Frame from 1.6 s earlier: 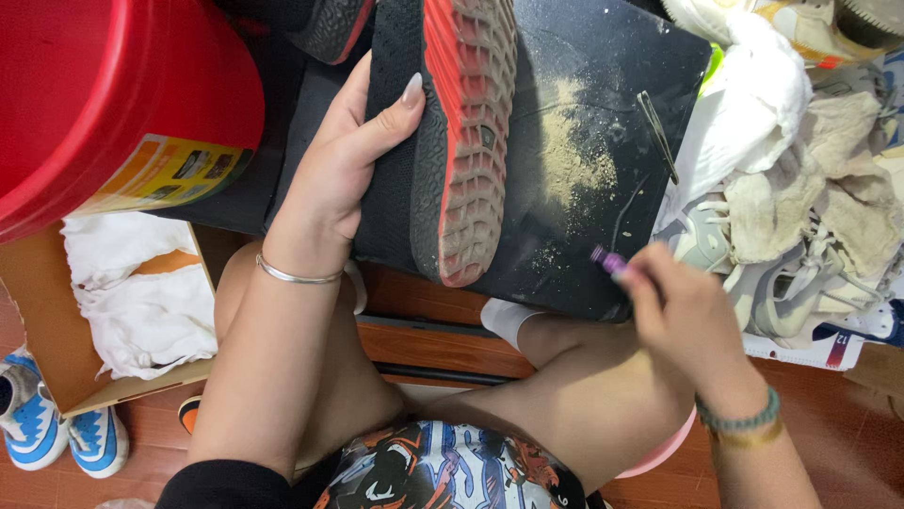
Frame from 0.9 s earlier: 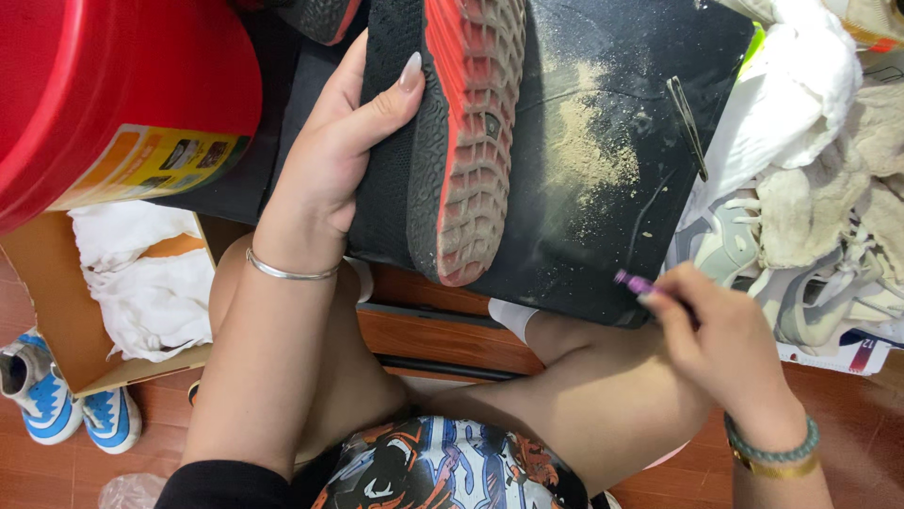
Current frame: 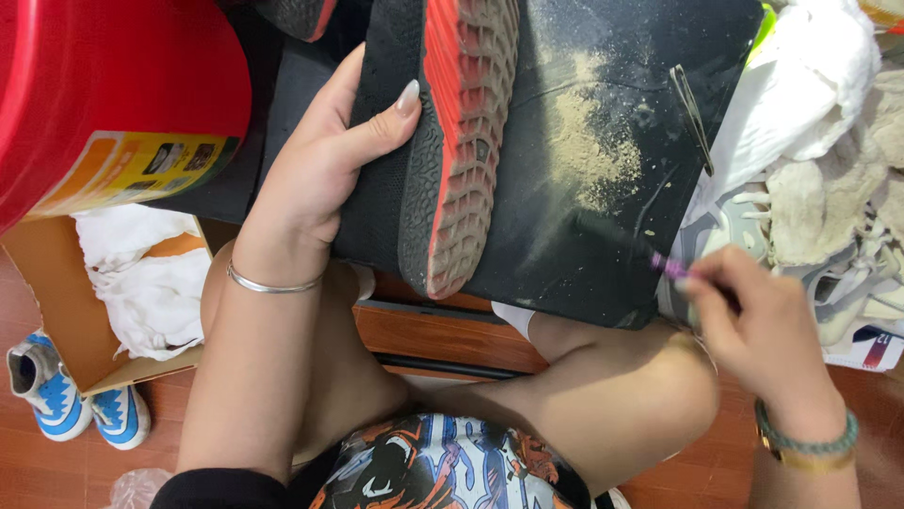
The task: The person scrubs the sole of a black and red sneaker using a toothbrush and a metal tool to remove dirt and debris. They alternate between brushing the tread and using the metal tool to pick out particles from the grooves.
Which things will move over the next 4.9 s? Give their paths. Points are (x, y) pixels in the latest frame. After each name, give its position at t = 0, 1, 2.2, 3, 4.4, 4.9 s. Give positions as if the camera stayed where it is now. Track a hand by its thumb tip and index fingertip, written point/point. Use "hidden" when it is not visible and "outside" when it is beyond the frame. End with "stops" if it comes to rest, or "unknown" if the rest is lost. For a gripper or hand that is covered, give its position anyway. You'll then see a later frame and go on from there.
black and purple toothbrush: (670, 267) (544, 292) (530, 313) (523, 313) (515, 322) (521, 311)
left hand: (414, 109)/(418, 36) (422, 108)/(418, 54) (434, 120)/(393, 63) (444, 115)/(422, 65) (435, 117)/(416, 70) (435, 118)/(386, 59)
right hand: (692, 277)/(697, 277) (558, 321)/(554, 269) (524, 352)/(535, 303) (519, 345)/(528, 301) (511, 354)/(523, 308) (519, 352)/(530, 304)

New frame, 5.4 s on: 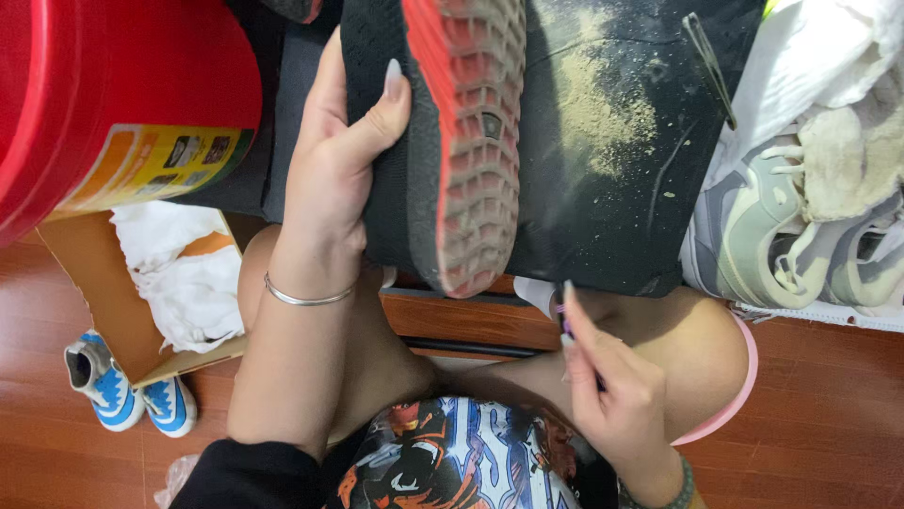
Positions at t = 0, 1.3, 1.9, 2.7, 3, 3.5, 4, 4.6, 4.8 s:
black sneaker with red sole: (449, 96) (415, 107) (417, 105) (429, 97) (439, 97) (437, 94) stops
black and purple toothbrush: (562, 314) (627, 248) (620, 216) (521, 216) (518, 222) (512, 229) (549, 243) (524, 302) (521, 294)
left hand: (403, 80)/(391, 14) (399, 100)/(379, 27) (396, 98)/(381, 26) (412, 104)/(394, 26) (427, 104)/(406, 42) (429, 104)/(408, 47) (427, 106)/(413, 49) (425, 96)/(405, 47) (422, 96)/(391, 41)
right hand: (574, 336)/(574, 288) (645, 287)/(615, 229) (627, 256)/(609, 201) (525, 255)/(533, 192) (524, 273)/(531, 211) (522, 277)/(528, 219) (557, 279)/(566, 225) (520, 335)/(531, 285) (524, 333)/(534, 285)

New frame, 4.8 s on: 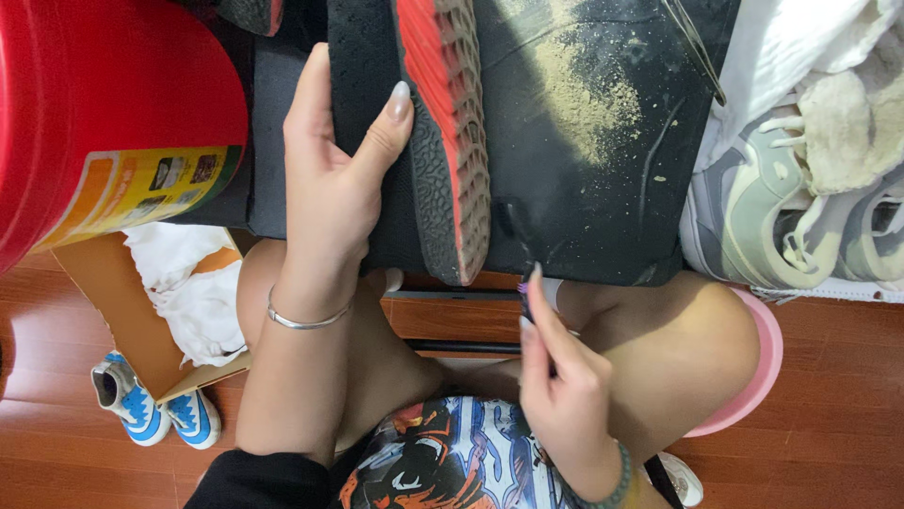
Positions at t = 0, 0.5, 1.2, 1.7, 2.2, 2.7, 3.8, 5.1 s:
black sneaker with red sole: (418, 93) (422, 94) (423, 97) (418, 101) (421, 96) (417, 92) (422, 93) (427, 161)
black and purple toothbrush: (524, 293) (528, 321) (538, 293) (514, 315) (508, 322) (504, 296) (522, 205) (567, 197)
left hand: (409, 99)/(375, 44) (412, 92)/(387, 40) (412, 97)/(381, 48) (405, 99)/(378, 52) (407, 100)/(374, 40) (391, 97)/(361, 32) (387, 101)/(366, 46) (389, 160)/(414, 117)
right hand: (529, 332)/(537, 283) (538, 349)/(538, 301) (542, 334)/(548, 289) (521, 346)/(529, 301) (522, 346)/(527, 299) (517, 323)/(523, 273) (527, 245)/(529, 181) (575, 238)/(580, 176)

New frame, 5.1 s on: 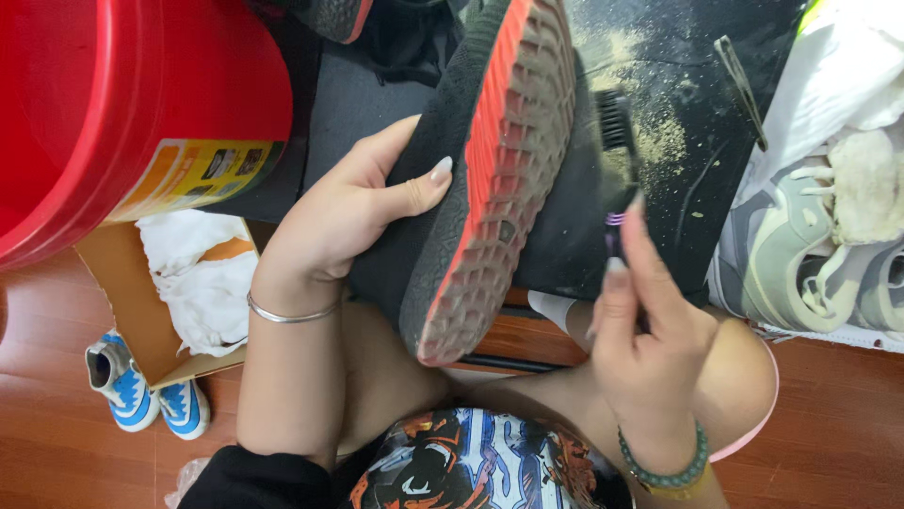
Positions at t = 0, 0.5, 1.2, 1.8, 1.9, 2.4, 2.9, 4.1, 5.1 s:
black sneaker with red sole: (483, 177) (491, 166) (487, 158) (490, 153) (490, 153) (486, 150) (480, 157) (492, 147) (495, 156)
black and purple toothbrush: (614, 225) (578, 216) (585, 205) (602, 173) (582, 146) (566, 158) (582, 144) (584, 161) (576, 194)
left hand: (450, 172)/(475, 133) (436, 175)/(432, 54) (432, 179)/(448, 71) (438, 180)/(448, 68) (435, 178)/(445, 68) (435, 172)/(442, 56) (436, 183)/(453, 61) (446, 176)/(461, 68) (443, 173)/(448, 73)
right hand: (618, 264)/(630, 206) (582, 250)/(586, 193) (588, 244)/(589, 186) (604, 211)/(607, 147) (594, 198)/(601, 133) (580, 197)/(581, 132) (591, 180)/(588, 121) (591, 203)/(603, 135) (587, 244)/(599, 171)

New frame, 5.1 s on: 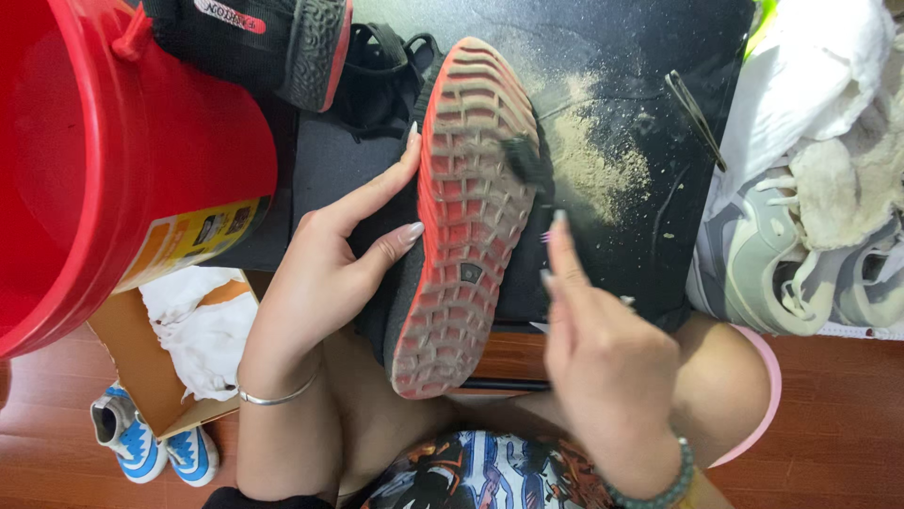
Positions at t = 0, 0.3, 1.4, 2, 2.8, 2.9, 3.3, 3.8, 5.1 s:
black sneaker with red sole: (466, 215) (460, 218) (460, 206) (475, 203) (486, 200) (483, 201) (477, 208) (468, 218) (471, 212)
black and purple toothbrush: (547, 242) (539, 267) (619, 184) (615, 241) (622, 227) (608, 219) (579, 228) (656, 198) (627, 222)
left hand: (418, 235)/(415, 144) (416, 237)/(415, 147) (425, 327)/(408, 179) (452, 116)/(454, 23) (449, 117)/(453, 45) (446, 118)/(450, 46) (445, 124)/(446, 51) (445, 134)/(442, 60) (456, 132)/(447, 60)
right hand: (562, 287)/(565, 221) (549, 309)/(553, 247) (623, 221)/(645, 143) (623, 264)/(608, 201) (645, 252)/(616, 188) (633, 245)/(603, 181) (579, 229)/(550, 174) (599, 171)/(629, 162) (528, 196)/(527, 169)

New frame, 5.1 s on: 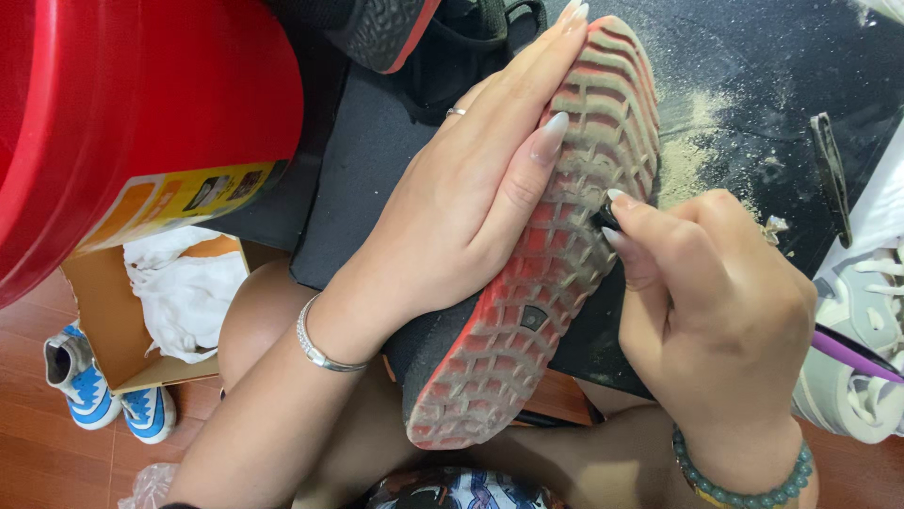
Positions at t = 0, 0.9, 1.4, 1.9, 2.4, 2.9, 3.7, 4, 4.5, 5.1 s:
black sneaker with red sole: (544, 243) (554, 239) (549, 234) (558, 238) (562, 231) (563, 235) (569, 230) stops
black and purple toothbrush: (749, 304) (752, 288) (730, 277) (743, 276) (739, 279) (737, 279) (742, 299) (764, 305) (798, 312) (737, 328)
left hand: (551, 138)/(563, 40) (553, 136)/(560, 45) (544, 133)/(557, 41) stops
right hand: (613, 234)/(627, 204) (631, 224)/(617, 225) (623, 224)/(599, 210) (623, 222)/(603, 213) (631, 233)/(603, 209) (622, 234)/(602, 211) (660, 248)/(657, 215) (661, 251)/(655, 230) (700, 263)/(688, 238) (698, 298)/(672, 243)

